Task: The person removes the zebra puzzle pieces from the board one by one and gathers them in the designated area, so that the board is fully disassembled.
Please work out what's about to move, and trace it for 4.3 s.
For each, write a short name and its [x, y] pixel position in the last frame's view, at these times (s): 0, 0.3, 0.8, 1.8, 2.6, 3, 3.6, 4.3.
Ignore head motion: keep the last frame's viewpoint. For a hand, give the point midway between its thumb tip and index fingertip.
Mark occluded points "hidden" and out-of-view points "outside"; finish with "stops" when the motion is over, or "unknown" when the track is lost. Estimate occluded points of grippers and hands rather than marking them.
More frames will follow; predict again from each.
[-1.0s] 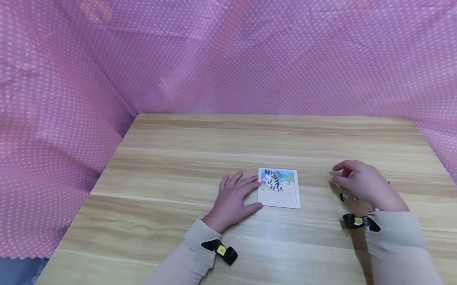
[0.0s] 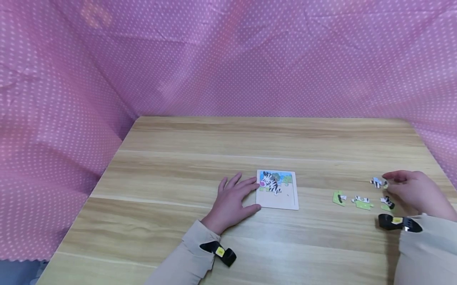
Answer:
zebra puzzle piece with striped rump and tail: [379, 183] [377, 177] [376, 177] [303, 179] [288, 188] stops
right hand: [385, 181] [384, 180] [382, 182] [305, 181] [289, 189] [284, 189] [285, 188] [330, 193]

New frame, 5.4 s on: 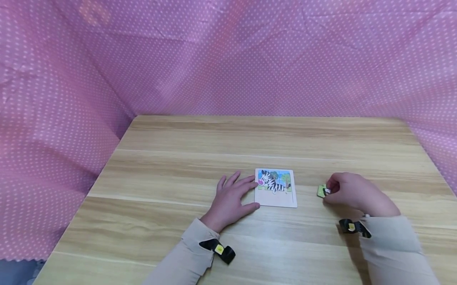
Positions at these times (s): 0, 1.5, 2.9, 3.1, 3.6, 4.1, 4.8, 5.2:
green corner puzzle piece with black hoof: [323, 191] [267, 197] [262, 193] stops
right hand: [321, 197] [268, 198] [264, 195] [264, 195] [260, 196] [266, 190] [311, 195] [333, 199]

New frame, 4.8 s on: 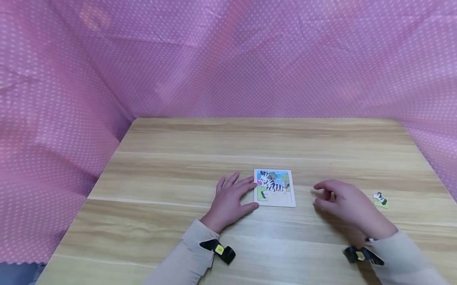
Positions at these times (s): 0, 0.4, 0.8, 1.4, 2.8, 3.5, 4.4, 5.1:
green edge puzzle piece with zebra legs: [355, 198] [355, 198] [354, 198] [353, 198] [292, 196] [273, 196] [269, 196] [270, 196]
right hand: [309, 195] [331, 199] [351, 200] [351, 201] [293, 197] [275, 196] [267, 199] [268, 199]

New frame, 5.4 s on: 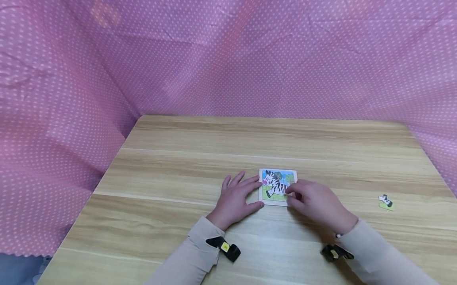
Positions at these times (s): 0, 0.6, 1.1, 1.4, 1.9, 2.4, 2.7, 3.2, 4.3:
corner puzzle piece with striped hind leg: [386, 203] [386, 203] [386, 203] [386, 201] [387, 200] [382, 201] [374, 200] [343, 196] [294, 196]
right hand: [283, 198] [311, 200] [343, 196] [368, 195] [386, 200] [379, 201] [369, 200] [340, 197] [291, 197]

